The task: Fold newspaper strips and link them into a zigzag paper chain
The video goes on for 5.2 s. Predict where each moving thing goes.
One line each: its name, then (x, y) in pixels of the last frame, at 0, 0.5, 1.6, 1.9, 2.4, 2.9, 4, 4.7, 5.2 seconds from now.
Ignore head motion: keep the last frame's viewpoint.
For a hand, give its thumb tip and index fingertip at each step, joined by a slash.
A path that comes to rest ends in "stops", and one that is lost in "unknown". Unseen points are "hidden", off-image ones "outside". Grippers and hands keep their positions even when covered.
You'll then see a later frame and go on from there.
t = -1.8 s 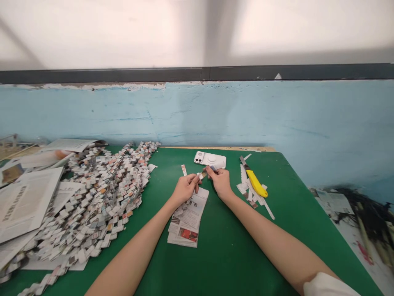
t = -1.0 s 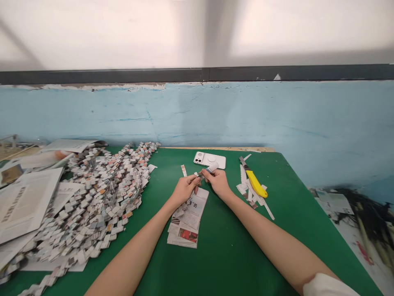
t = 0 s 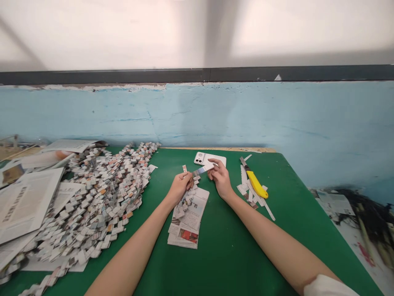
folded newspaper strip: (202, 170) (202, 170) (200, 171) (200, 172) (201, 172) (199, 177) stops
left hand: (193, 171)/(189, 184) (194, 172)/(193, 182) (197, 173)/(193, 169) (197, 174)/(195, 171) (195, 174)/(196, 172) (196, 174)/(200, 174) (199, 178)/(202, 174) (200, 179)/(201, 177) (200, 179)/(199, 180)
right hand: (212, 171)/(209, 161) (207, 169)/(207, 165) (205, 168)/(204, 168) (206, 168)/(204, 169) (208, 168)/(206, 166) (211, 168)/(208, 169) (212, 170)/(210, 171) (205, 175)/(203, 179) (202, 174)/(201, 170)

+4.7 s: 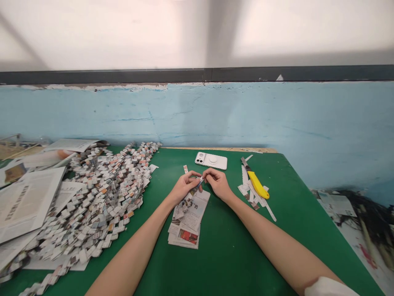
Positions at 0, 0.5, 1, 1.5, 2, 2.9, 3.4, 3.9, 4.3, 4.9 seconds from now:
folded newspaper strip: (201, 178) (202, 175) (201, 175) (200, 175) (201, 175) (201, 176) (201, 175) (205, 173) stops
left hand: (201, 179)/(202, 177) (201, 179)/(200, 180) (201, 177)/(203, 180) (197, 173)/(200, 184) (199, 174)/(199, 185) stops
right hand: (206, 175)/(204, 179) (203, 174)/(202, 170) (203, 174)/(204, 177) (202, 173)/(203, 176) (200, 178)/(201, 179) (202, 173)/(203, 179) (202, 173)/(202, 178) (213, 164)/(211, 168) (201, 174)/(202, 180) (203, 172)/(204, 177)

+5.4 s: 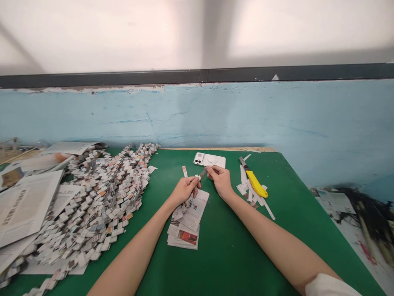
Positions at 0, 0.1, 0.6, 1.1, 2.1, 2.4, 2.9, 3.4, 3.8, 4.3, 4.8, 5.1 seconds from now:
folded newspaper strip: (203, 173) (203, 173) (203, 170) (204, 170) (198, 180) (199, 179) (199, 176) (200, 176) (200, 177) (200, 175) (197, 178) (197, 179)
right hand: (207, 167)/(208, 176) (209, 165)/(208, 174) (201, 172)/(198, 168) (203, 171)/(200, 163) (203, 178)/(192, 174) (203, 177)/(193, 173) (203, 174)/(198, 165) (202, 171)/(200, 174) (204, 170)/(206, 184) (205, 169)/(205, 182) (198, 179)/(202, 189) (199, 178)/(202, 190)

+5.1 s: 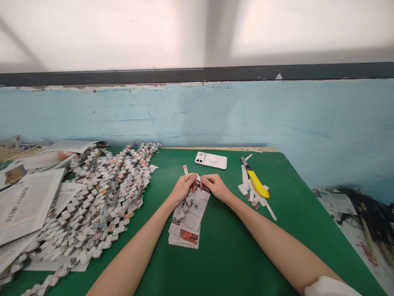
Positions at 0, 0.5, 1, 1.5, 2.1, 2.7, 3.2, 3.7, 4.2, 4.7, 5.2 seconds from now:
right hand: (200, 177)/(203, 190) (200, 177)/(204, 190) (198, 179)/(202, 191) (199, 179)/(203, 191) (197, 181)/(203, 192) (198, 176)/(197, 174) (199, 176)/(199, 177) (205, 171)/(206, 174) (206, 172)/(206, 174) (199, 178)/(200, 182) (196, 178)/(199, 183)

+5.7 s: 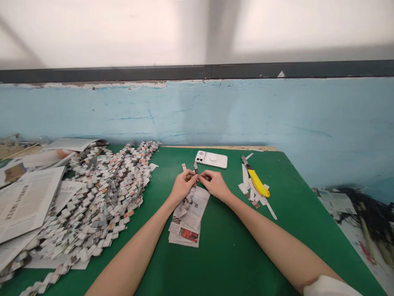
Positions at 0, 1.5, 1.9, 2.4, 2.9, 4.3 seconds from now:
right hand: (198, 176)/(200, 182) (202, 171)/(202, 176) (203, 172)/(199, 166) (204, 172)/(195, 167) (203, 174)/(194, 168) (197, 179)/(192, 173)

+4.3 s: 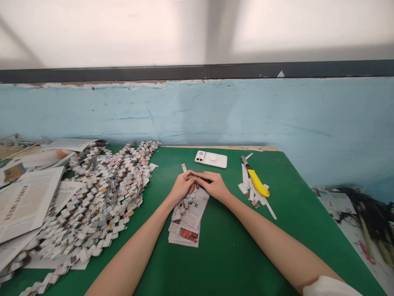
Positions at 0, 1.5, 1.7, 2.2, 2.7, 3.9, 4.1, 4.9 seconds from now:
folded newspaper strip: (197, 178) (197, 177) (198, 176) (203, 169) (204, 169) (205, 166) (204, 168) (202, 169)
short zigzag paper chain: (187, 200) (187, 200) (187, 200) (187, 200) (187, 198) (194, 192) stops
newspaper piece with red picture: (191, 215) (191, 215) (191, 215) (194, 208) stops
left hand: (198, 175)/(198, 178) (199, 177)/(198, 174) (196, 173)/(198, 172) (198, 180)/(194, 173) (193, 175)/(186, 165) (191, 171)/(190, 165) (192, 171)/(193, 167) (195, 172)/(194, 169)
right hand: (197, 179)/(192, 173) (195, 181)/(203, 189) (198, 177)/(201, 187) (203, 169)/(202, 172) (204, 169)/(204, 172) (205, 168)/(205, 160) (203, 170)/(203, 166) (200, 172)/(203, 173)

